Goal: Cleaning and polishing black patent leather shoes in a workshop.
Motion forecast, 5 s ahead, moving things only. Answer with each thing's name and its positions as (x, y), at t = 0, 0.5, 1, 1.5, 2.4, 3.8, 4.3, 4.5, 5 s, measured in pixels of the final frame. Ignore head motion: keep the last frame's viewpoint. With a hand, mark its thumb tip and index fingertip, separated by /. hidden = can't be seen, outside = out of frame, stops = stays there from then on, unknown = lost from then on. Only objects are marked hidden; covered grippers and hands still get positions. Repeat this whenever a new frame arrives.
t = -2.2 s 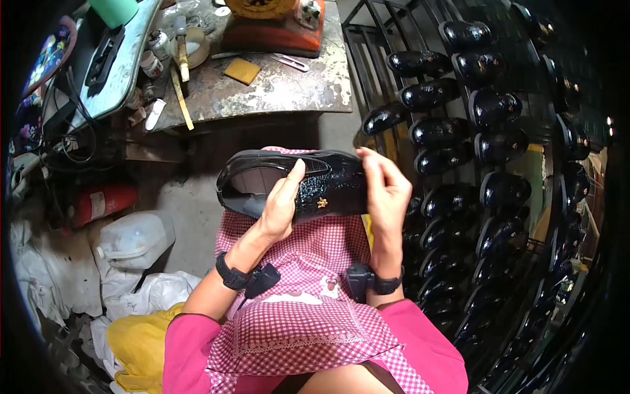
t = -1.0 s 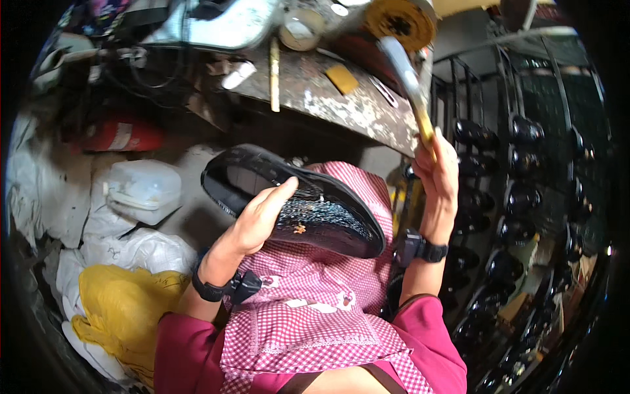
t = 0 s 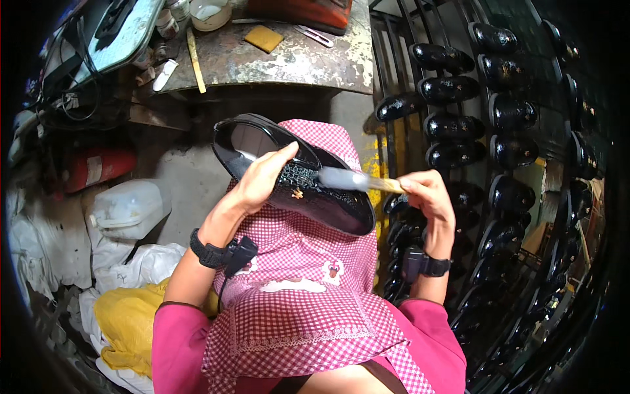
black patent loafer with gold emblem: (295, 177) (294, 180) (296, 176) (255, 137) (202, 143) (192, 129) (163, 158) (162, 178) (186, 155)
wooden-handled polishing brush: (362, 181) (359, 178) (350, 175) (367, 134) (217, 148) (212, 153) (254, 18) (219, 9) (206, 15)
left hand: (291, 145)/(312, 158) (290, 149)/(311, 165) (285, 144)/(308, 159) (276, 170)/(280, 164) (266, 174)/(265, 176) (252, 159)/(252, 157) (162, 184)/(159, 165) (154, 212)/(152, 193) (136, 178)/(150, 156)
right hand: (403, 181)/(400, 189) (399, 178)/(397, 188) (392, 180)/(388, 184) (388, 181)/(385, 174) (313, 163)/(306, 145) (295, 163)/(290, 154) (276, 48)/(271, 43) (233, 25)/(229, 27) (253, 104)/(255, 79)

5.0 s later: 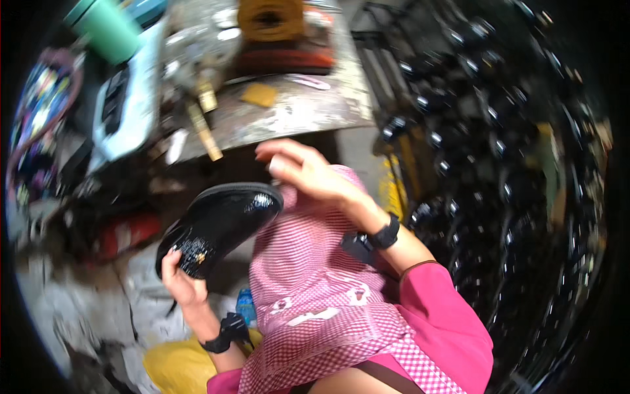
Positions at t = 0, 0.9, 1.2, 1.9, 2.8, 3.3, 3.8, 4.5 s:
black patent loafer with gold emblem: (219, 227) (419, 184) (414, 155) stops
black patent loafer with gold emblem: hidden (416, 216) (416, 216) (417, 226) (411, 90) (372, 5) outside outside
left hand: (175, 251)/(183, 228) (379, 214)/(390, 204) (380, 211)/(389, 201) (382, 213)/(387, 202) (336, 190)/(341, 180) (339, 194)/(344, 186) stops
right hand: (269, 172)/(264, 143) (409, 188)/(411, 189) (407, 180)/(396, 189) (416, 247)/(410, 247) (449, 143)/(440, 127) (423, 48)/(417, 44) (412, 16)/(406, 14) (402, 13)/(398, 21)

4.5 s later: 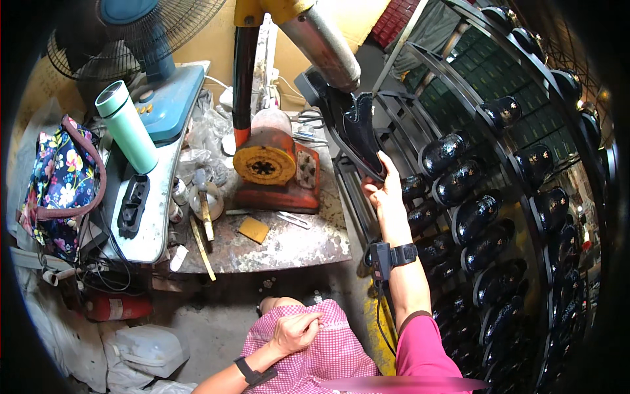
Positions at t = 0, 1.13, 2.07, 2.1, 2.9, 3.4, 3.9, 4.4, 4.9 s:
wooden-handled polishing brush: (204, 205) (204, 205) (208, 209) (209, 205) (304, 311) (297, 327) (317, 311) (348, 278) (295, 289)
black patent loafer with gold emblem: (346, 126) (352, 279) (186, 309) (188, 309) (251, 327) (262, 333) (265, 325) (261, 307) (227, 321)
left hand: (316, 320)/(318, 315) (294, 308)/(291, 289) (156, 333)/(173, 320) (157, 333)/(174, 320) (242, 330)/(250, 318) (281, 346)/(273, 332) (246, 325)/(254, 320) (203, 313)/(242, 308) (229, 329)/(227, 321)
right hand: (379, 153)/(375, 161) (387, 306)/(406, 281) (217, 217)/(223, 221) (216, 215)/(220, 221) (343, 329)/(338, 316) (341, 339)/(336, 328) (351, 327)/(348, 313) (372, 307)/(373, 292) (326, 312)/(323, 298)

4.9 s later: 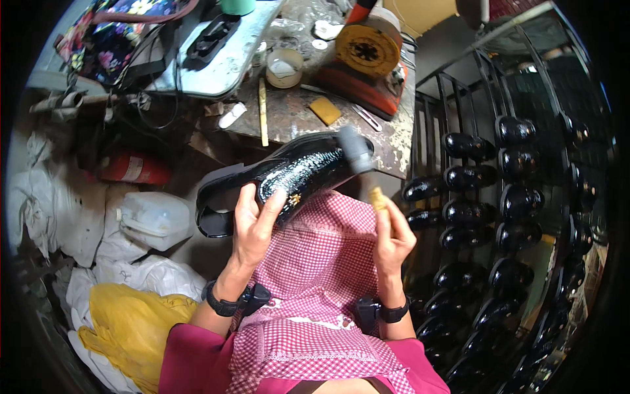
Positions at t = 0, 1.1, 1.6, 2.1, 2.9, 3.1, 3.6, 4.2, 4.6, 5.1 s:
wooden-handled polishing brush: (366, 172) (297, 63) (301, 64) (296, 71) (289, 79) stops
black patent loafer with gold emblem: (285, 179) (194, 198) (193, 202) (204, 216) (423, 274) (407, 301) (411, 261) stops
left hand: (280, 192)/(277, 185) (208, 237)/(214, 227) (204, 231)/(203, 231) (213, 240)/(209, 234) (403, 252)/(415, 239) (392, 266)/(401, 263) (380, 268)/(390, 263) (381, 268)/(389, 263) (381, 262)/(386, 258) (394, 233)/(396, 221)
right hand: (380, 213)/(384, 196) (298, 91)/(301, 61) (295, 99)/(301, 81) (298, 98)/(304, 81) (407, 305)/(417, 281) (390, 320)/(392, 310) (405, 267)/(396, 276) (372, 296)/(383, 297) (395, 301)/(387, 304) (385, 327)/(382, 314)

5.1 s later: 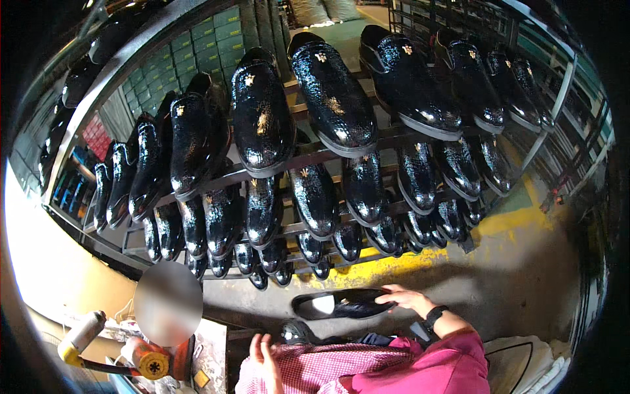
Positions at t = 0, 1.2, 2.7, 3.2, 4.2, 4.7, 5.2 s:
black patent loafer with gold emblem: (343, 303) (252, 357) (134, 295) (144, 297) (250, 336) (260, 359) (260, 367)
left hand: (262, 343)/(256, 336) (216, 392)/(223, 382) (246, 379)/(241, 373) (245, 381)/(241, 375) (228, 381)/(204, 378) (231, 379)/(228, 377) (233, 385)/(240, 392)
right hand: (379, 301)/(374, 293) (267, 329)/(260, 318) (133, 279)/(139, 282) (150, 286)/(155, 294) (248, 312)/(254, 323) (268, 324)/(275, 335) (267, 339)/(270, 341)

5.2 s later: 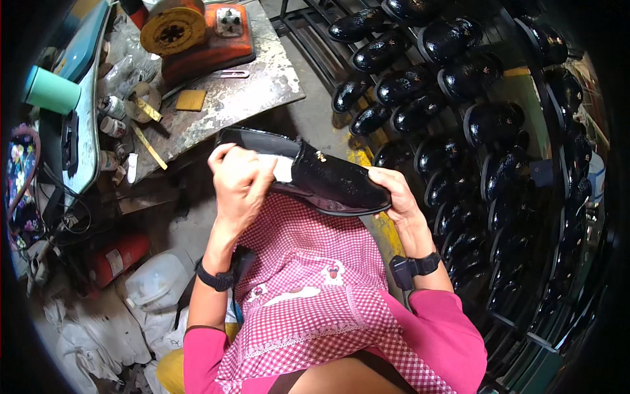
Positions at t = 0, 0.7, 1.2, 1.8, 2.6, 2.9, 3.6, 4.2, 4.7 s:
black patent loafer with gold emblem: (307, 175) (311, 189) (341, 200) (346, 143) (438, 189) (423, 226) (422, 191) stops
black patent loafer with gold emblem: hidden hidden hidden hidden hidden hidden hidden (409, 227) (379, 214)
left hand: (271, 164)/(262, 179) (201, 169)/(216, 155) (280, 175)/(290, 158) (337, 178)/(300, 121) (328, 164)/(335, 151) (347, 186)/(353, 178) (336, 188)/(342, 175) (351, 193)/(350, 180) (343, 165)/(339, 147)
right hand: (374, 175)/(358, 174) (378, 196)/(375, 162) (403, 192)/(382, 172) (382, 176)/(378, 160) (414, 214)/(408, 202) (396, 249)/(390, 245) (380, 219)/(389, 214) (404, 239)/(409, 234) (400, 250)/(397, 237)

